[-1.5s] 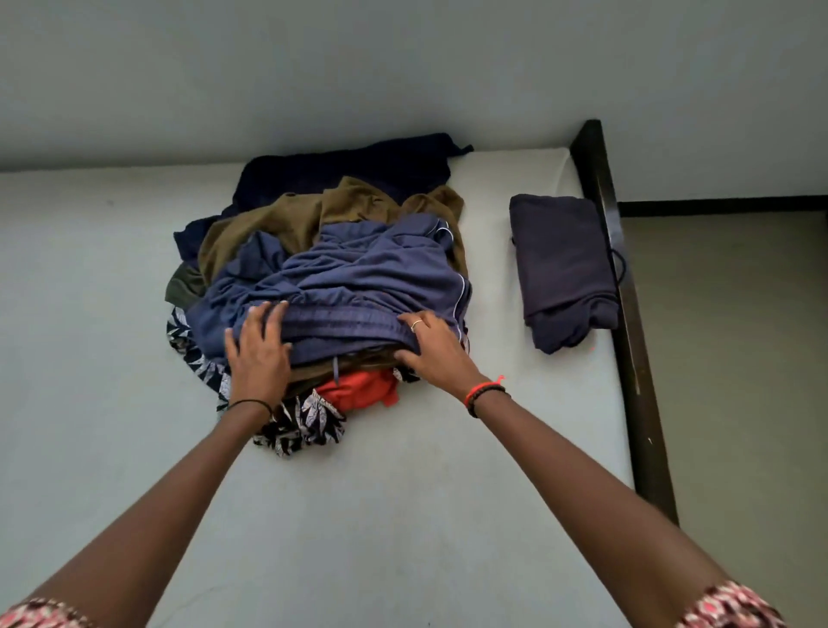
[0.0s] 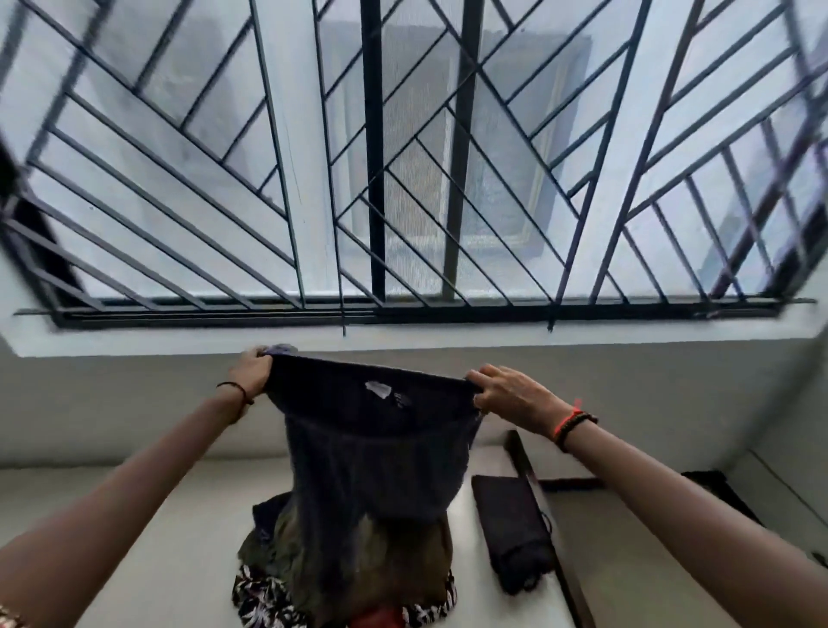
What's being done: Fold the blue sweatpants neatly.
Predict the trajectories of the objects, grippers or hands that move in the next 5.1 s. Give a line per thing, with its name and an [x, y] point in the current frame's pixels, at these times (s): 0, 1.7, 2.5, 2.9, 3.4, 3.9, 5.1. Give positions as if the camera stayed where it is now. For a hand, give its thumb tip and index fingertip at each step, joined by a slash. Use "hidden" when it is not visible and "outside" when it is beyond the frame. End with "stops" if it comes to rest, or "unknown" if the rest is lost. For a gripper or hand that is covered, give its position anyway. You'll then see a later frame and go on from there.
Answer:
blue sweatpants: [369, 453] [505, 383] [495, 374] [470, 379] [479, 398] [479, 418] [490, 509]
left hand: [275, 361]/[278, 358] [408, 187]/[381, 178] [364, 197]/[370, 191] [372, 158]/[351, 176] [451, 229]/[452, 240] [471, 218]/[490, 246] [474, 397]/[465, 377]
right hand: [493, 406]/[495, 413] [739, 143]/[729, 134] [698, 183]/[689, 190] [655, 188]/[642, 213] [531, 232]/[544, 262] [475, 222]/[485, 262] [581, 402]/[571, 375]

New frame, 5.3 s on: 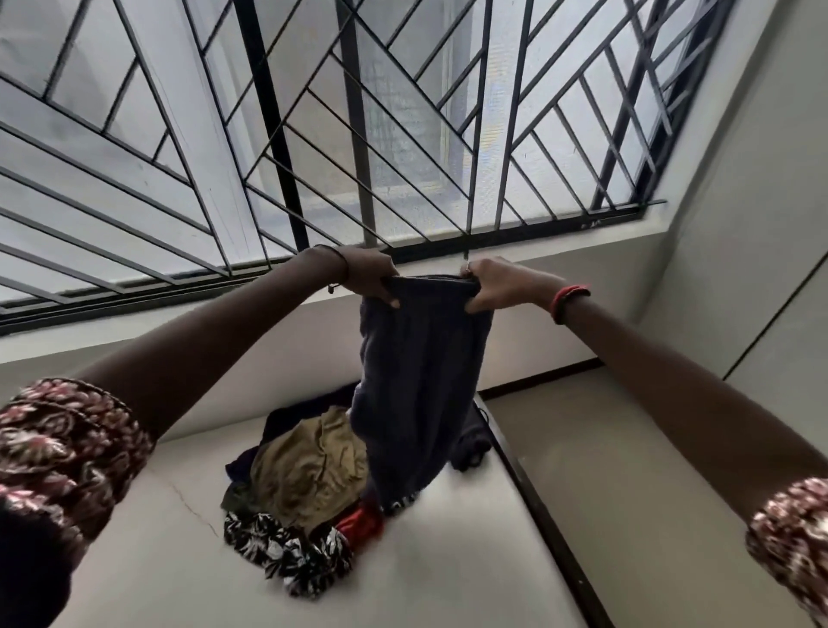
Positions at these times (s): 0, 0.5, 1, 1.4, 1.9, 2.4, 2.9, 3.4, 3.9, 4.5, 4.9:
blue sweatpants: [419, 388] [437, 433] [472, 484] [506, 417] [447, 608] outside outside [442, 626] outside [443, 624] [443, 618]
left hand: [398, 305]/[389, 294] [394, 350]/[396, 354] [443, 374]/[448, 373] [456, 379]/[462, 375] outside outside outside [407, 555]/[407, 560] [454, 541]/[459, 535] [454, 537]/[452, 529] [442, 520]/[439, 513]
right hand: [466, 307]/[463, 292] [479, 361]/[480, 351] [522, 386]/[522, 384] [539, 393]/[533, 381] outside outside outside [505, 572]/[496, 550] [502, 547]/[495, 533] [495, 531]/[500, 530] [496, 538]/[502, 539]

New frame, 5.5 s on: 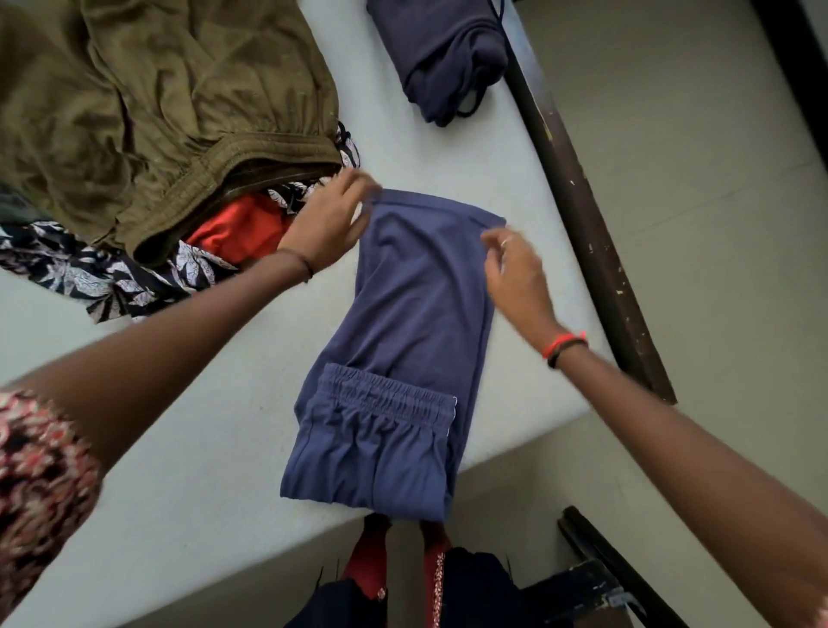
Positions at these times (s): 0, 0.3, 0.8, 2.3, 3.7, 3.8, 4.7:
blue sweatpants: [401, 352] [410, 346] [410, 350] [409, 341] [431, 281] stops
left hand: [369, 207]/[377, 190] [357, 478]/[370, 394] [317, 490]/[345, 434] [373, 427]/[376, 354] [425, 283]/[420, 242] [426, 287]/[416, 245] [419, 282]/[401, 285]
right hand: [494, 252]/[487, 239] [371, 534]/[392, 437] [408, 497]/[405, 445] [420, 425]/[451, 365] [447, 285]/[461, 240] [449, 290]/[460, 246] [442, 274]/[472, 274]

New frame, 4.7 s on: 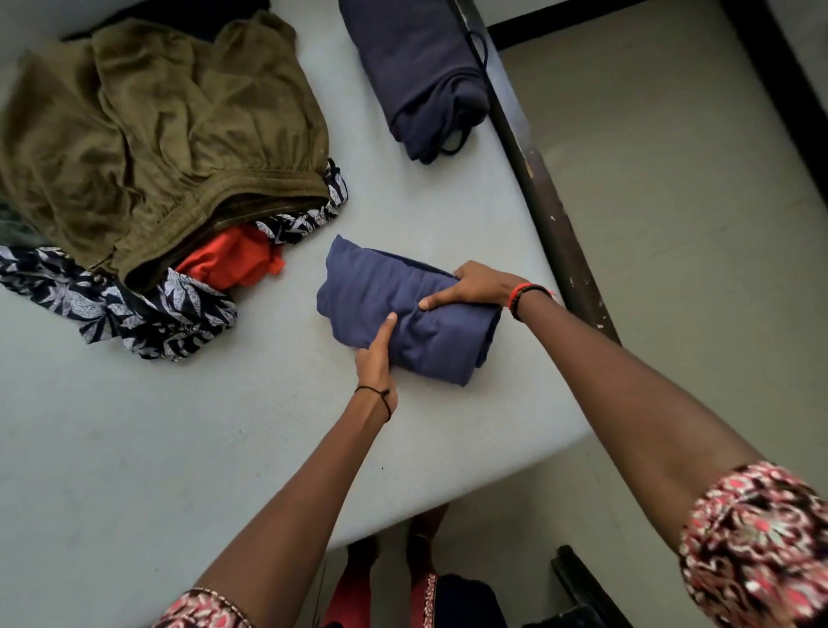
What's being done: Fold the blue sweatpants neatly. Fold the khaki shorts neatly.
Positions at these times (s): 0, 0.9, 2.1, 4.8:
blue sweatpants: [408, 311] [483, 226] stops
khaki shorts: [168, 140] [168, 140] [195, 162] hidden
left hand: [397, 312]/[382, 314] [486, 290]/[467, 287] [156, 274]/[127, 250] unknown
right hand: [418, 306]/[451, 305] [508, 238]/[523, 254] [292, 210]/[269, 160] unknown

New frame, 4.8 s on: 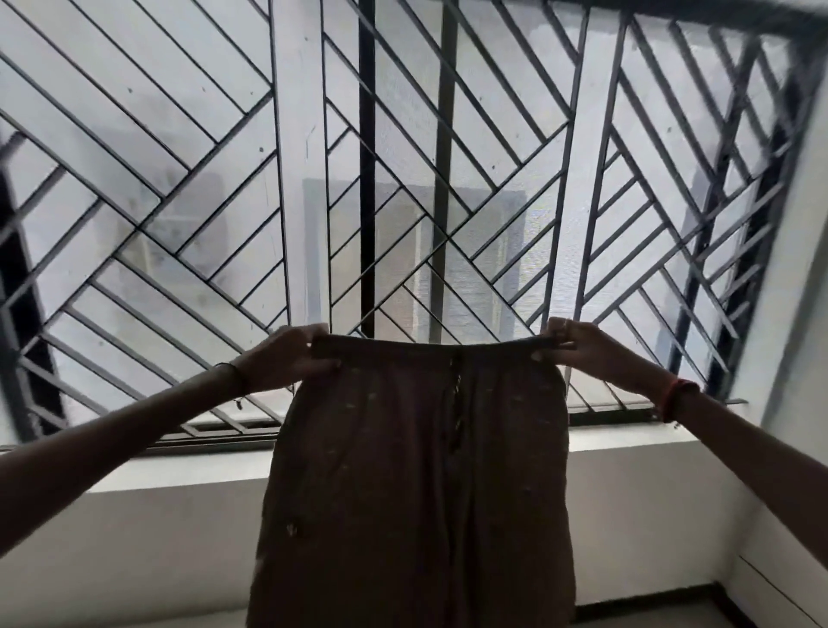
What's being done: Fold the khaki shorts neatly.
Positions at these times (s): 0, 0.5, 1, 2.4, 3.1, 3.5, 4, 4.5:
khaki shorts: [417, 486] [442, 460] [421, 480] [421, 551] outside outside outside outside
right hand: [536, 360]/[549, 351] [557, 340]/[554, 334] [500, 360]/[509, 366] [424, 403]/[419, 412] [464, 566]/[475, 557] outside outside outside

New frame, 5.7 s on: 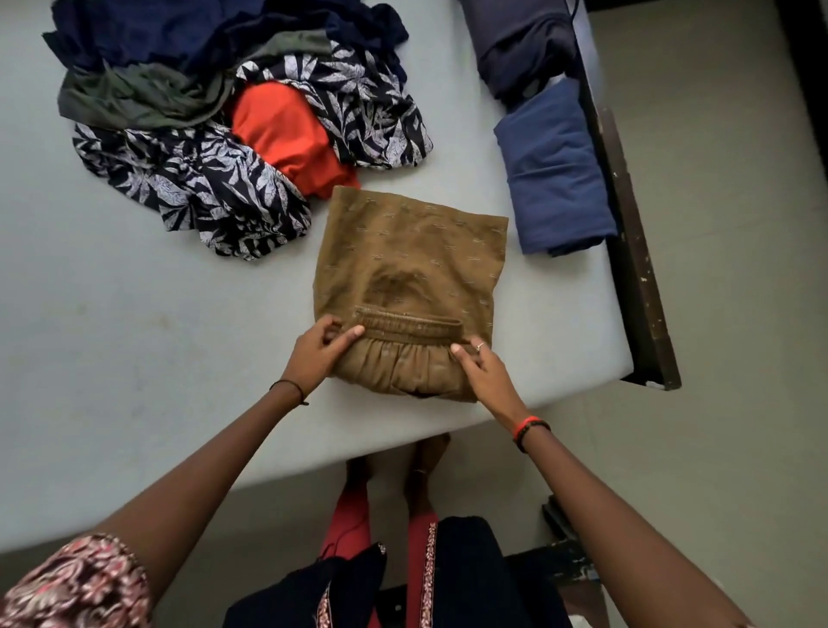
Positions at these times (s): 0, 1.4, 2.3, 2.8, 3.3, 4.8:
khaki shorts: [409, 291] [404, 297] [413, 265] [411, 259] [411, 260] [470, 232]
left hand: [361, 329]/[350, 336] [348, 360]/[383, 316] [356, 203]/[339, 208] [346, 200]/[339, 209] [315, 273]/[311, 267] [463, 214]/[471, 211]
right hand: [453, 347]/[452, 338] [453, 378]/[439, 335] [499, 234]/[509, 244] [481, 255]/[501, 251] [483, 308]/[495, 309] [487, 244]/[483, 241]

